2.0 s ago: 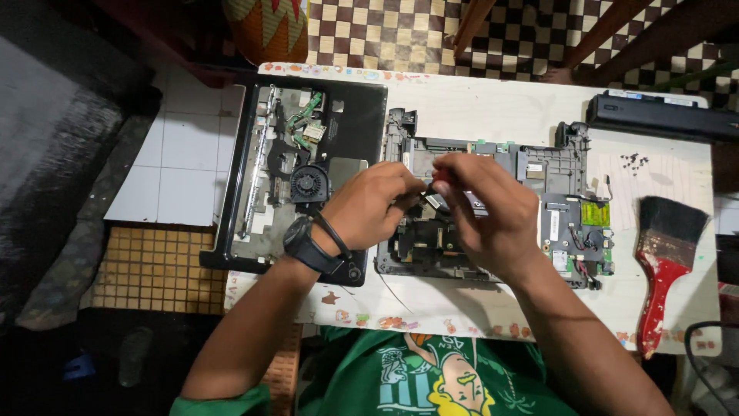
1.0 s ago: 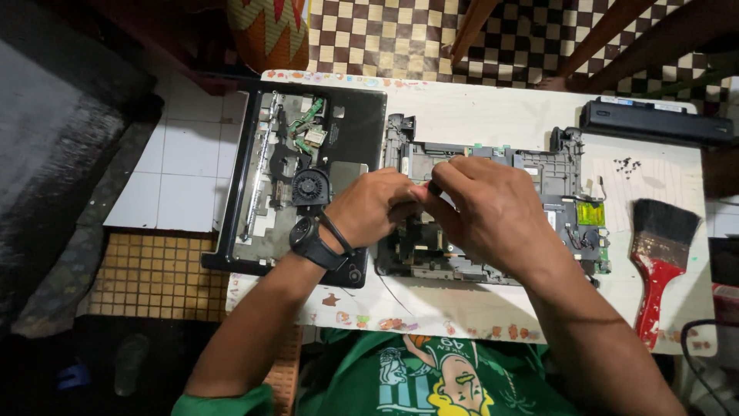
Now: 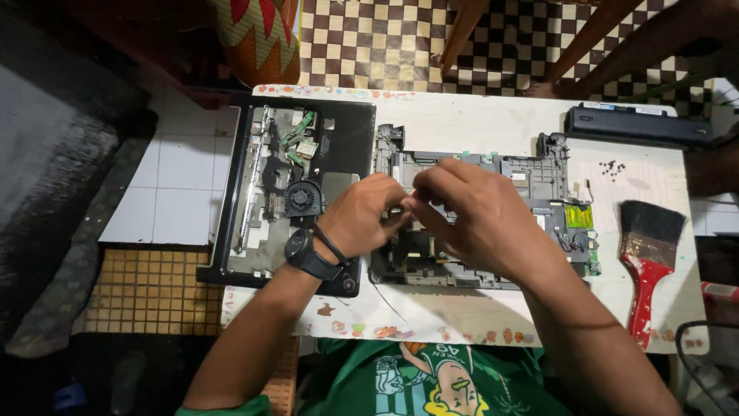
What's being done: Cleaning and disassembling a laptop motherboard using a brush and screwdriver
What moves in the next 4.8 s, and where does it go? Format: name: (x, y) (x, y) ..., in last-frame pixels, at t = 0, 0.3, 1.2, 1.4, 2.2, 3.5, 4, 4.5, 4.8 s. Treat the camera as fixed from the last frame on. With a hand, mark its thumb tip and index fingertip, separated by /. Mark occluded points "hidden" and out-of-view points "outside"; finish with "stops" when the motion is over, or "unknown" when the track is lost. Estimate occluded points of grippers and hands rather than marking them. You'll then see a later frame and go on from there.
red-handled screwdriver: (419, 196) (427, 196) (428, 193) (431, 196) (437, 187) outside outside (729, 183) (687, 193)
left hand: (414, 212)/(407, 209) (419, 212)/(406, 210) (417, 212)/(418, 200) (418, 213)/(417, 203) (424, 209)/(419, 201) (603, 177)/(593, 185) (599, 172)/(607, 168) (566, 157)/(569, 151) (507, 210)/(507, 175)
right hand: (420, 206)/(415, 198) (414, 210)/(415, 176) (424, 205)/(414, 167) (431, 214)/(411, 158) (432, 200)/(426, 165) outside outside outside (738, 174)/(733, 165)

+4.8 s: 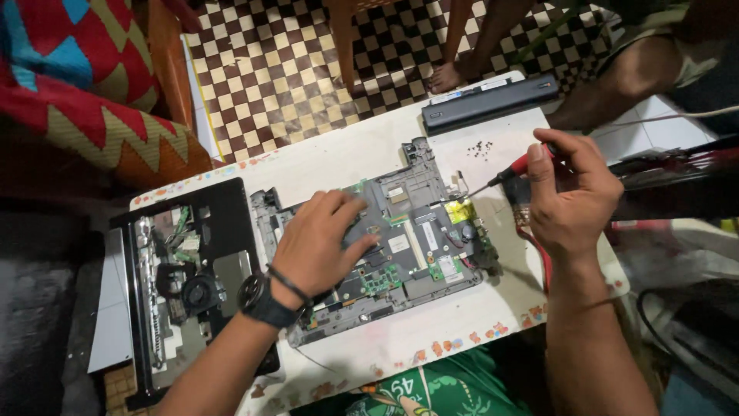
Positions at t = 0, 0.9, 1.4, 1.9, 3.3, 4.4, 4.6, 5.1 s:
red-handled screwdriver: (510, 172) (496, 226) (496, 228) (504, 230) (515, 229) (488, 232) stops
heatsink with heat pipe: (314, 260) (314, 260) (314, 260) (314, 260) (321, 284) (323, 272) stops
laptop motherboard: (381, 246) (381, 246) (374, 240) (375, 243) (377, 256) (365, 252) stops
left hand: (378, 238)/(367, 204) (318, 307)/(288, 276) (315, 307)/(291, 276) (300, 304)/(288, 287) (278, 285)/(285, 270) (302, 280)/(273, 263) (293, 278)/(275, 269) (285, 264)/(295, 262)
right hand: (539, 143)/(537, 133) (467, 222)/(478, 221) (467, 217)/(474, 224) (475, 215)/(483, 227) (485, 214)/(489, 217) (463, 219)/(472, 226) stops

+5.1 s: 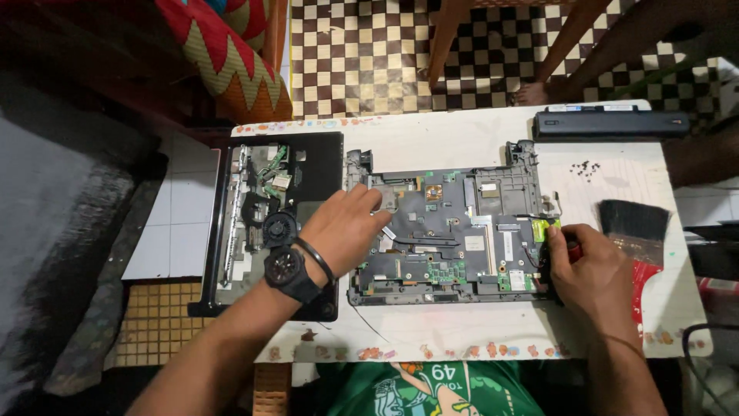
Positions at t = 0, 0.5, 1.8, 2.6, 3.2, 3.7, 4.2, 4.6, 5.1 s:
red-handled screwdriver: (574, 247) (575, 251) (604, 239) (596, 235) (599, 260) stops
wide red-handled paintbrush: (639, 254) (639, 254) (639, 254) (639, 254) (639, 254) (646, 257) (688, 248) (522, 300) (533, 240)
heatsink with heat pipe: (406, 239) (418, 238) (405, 266) (440, 245) (444, 247) (442, 246) (445, 241) (443, 242) (441, 236)
laptop motherboard: (445, 233) (457, 235) (485, 236) stops
left hand: (370, 224)/(379, 225) (392, 221)/(387, 227) (379, 315)/(379, 311) (414, 277)/(424, 280) (423, 271)/(435, 279) (419, 270)/(433, 274) (423, 268)/(435, 274) (429, 268)/(437, 270) (423, 264)/(429, 272)
right hand: (553, 232)/(557, 239) (553, 232)/(559, 240) (587, 237)/(591, 211) (573, 235)/(587, 215) (610, 269)/(639, 242) (629, 277)/(659, 251) (666, 285)/(686, 265) (538, 338)/(538, 307) (547, 289)/(543, 268)

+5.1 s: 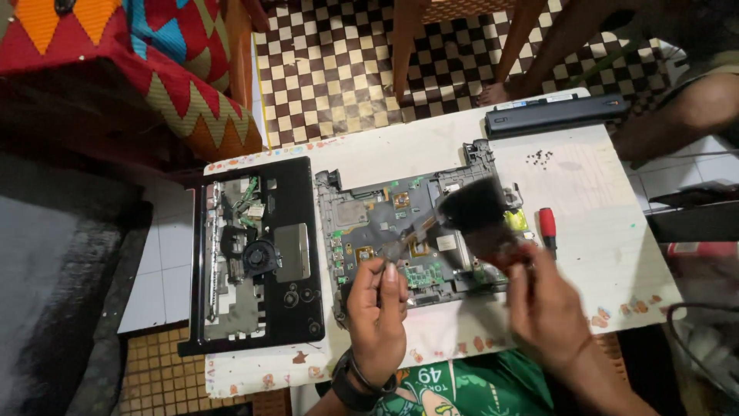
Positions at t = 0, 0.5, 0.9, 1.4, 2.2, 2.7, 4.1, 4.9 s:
wide red-handled paintbrush: (491, 235) (440, 256) (445, 249) (416, 267) (404, 279) (437, 233) (520, 193) (442, 254)
heatsink with heat pipe: (404, 243) (386, 233) (380, 236) (379, 234) (367, 227) (369, 236) (448, 282) (377, 251)
left hand: (391, 272)/(399, 279) (378, 271)/(385, 274) (373, 269)/(384, 269) (373, 275)/(381, 269) (364, 286)/(366, 265) (362, 268)/(371, 264) (398, 307)/(383, 284) (339, 267)/(362, 257)
right hand: (513, 279)/(509, 260) (487, 303)/(472, 269) (491, 299)/(472, 262) (468, 312)/(446, 273) (463, 308)/(434, 271) (476, 297)/(446, 256) (489, 224)/(509, 234) (477, 293)/(469, 234)

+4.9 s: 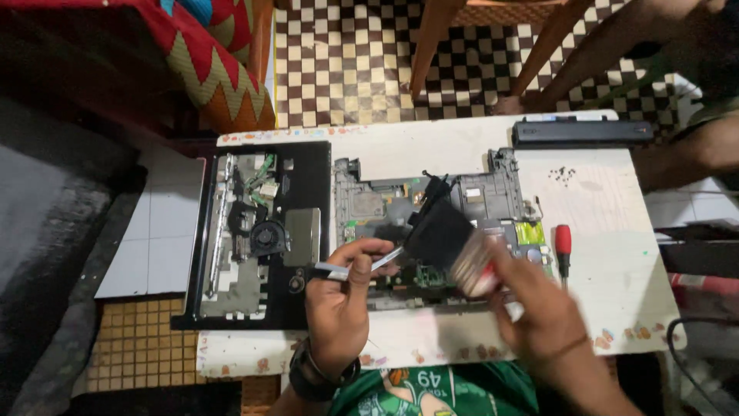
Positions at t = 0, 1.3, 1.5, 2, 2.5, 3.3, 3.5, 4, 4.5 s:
wide red-handled paintbrush: (468, 257) (446, 269) (497, 218) (461, 246) (440, 280) (502, 226) (477, 227) (436, 285) (456, 257)
heatsink with heat pipe: (404, 245) (383, 260) (404, 249) (395, 247) (389, 250) (402, 251) (403, 250) (388, 247) (388, 238)
left hand: (365, 257)/(386, 250) (364, 257)/(386, 257) (360, 255)/(382, 254) (351, 250)/(379, 250) stops
right hand: (491, 300)/(495, 240) (463, 303)/(481, 238) (483, 281)/(507, 223) (471, 294)/(487, 232) (463, 310)/(475, 255) (486, 278)/(513, 224) (480, 273)/(504, 217) (462, 309)/(469, 259) (461, 301)/(478, 247)

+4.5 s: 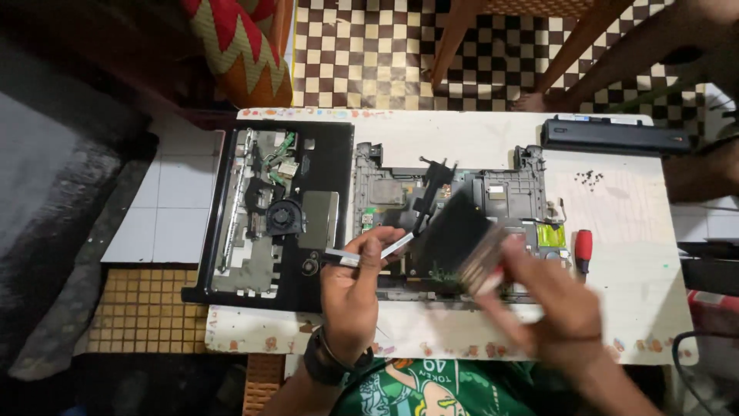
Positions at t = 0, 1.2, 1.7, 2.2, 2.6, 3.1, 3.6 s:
wide red-handled paintbrush: (479, 254) (482, 230) (500, 206) (467, 244) (535, 190) (462, 256) (489, 250)
heatsink with heat pipe: (412, 229) (421, 246) (429, 245) (408, 242) (417, 234) (406, 240) (413, 237)
left hand: (373, 240)/(396, 234) (396, 250)/(416, 247) (390, 248)/(411, 244) (379, 245)/(404, 245) (370, 243)/(394, 244) (366, 239)/(388, 239) (368, 243)/(394, 244)
right hand: (479, 298)/(506, 246) (496, 266)/(520, 207) (505, 244)/(530, 195) (492, 280)/(510, 230) (518, 249)/(544, 204) (485, 284)/(500, 243) (499, 294)/(518, 236)

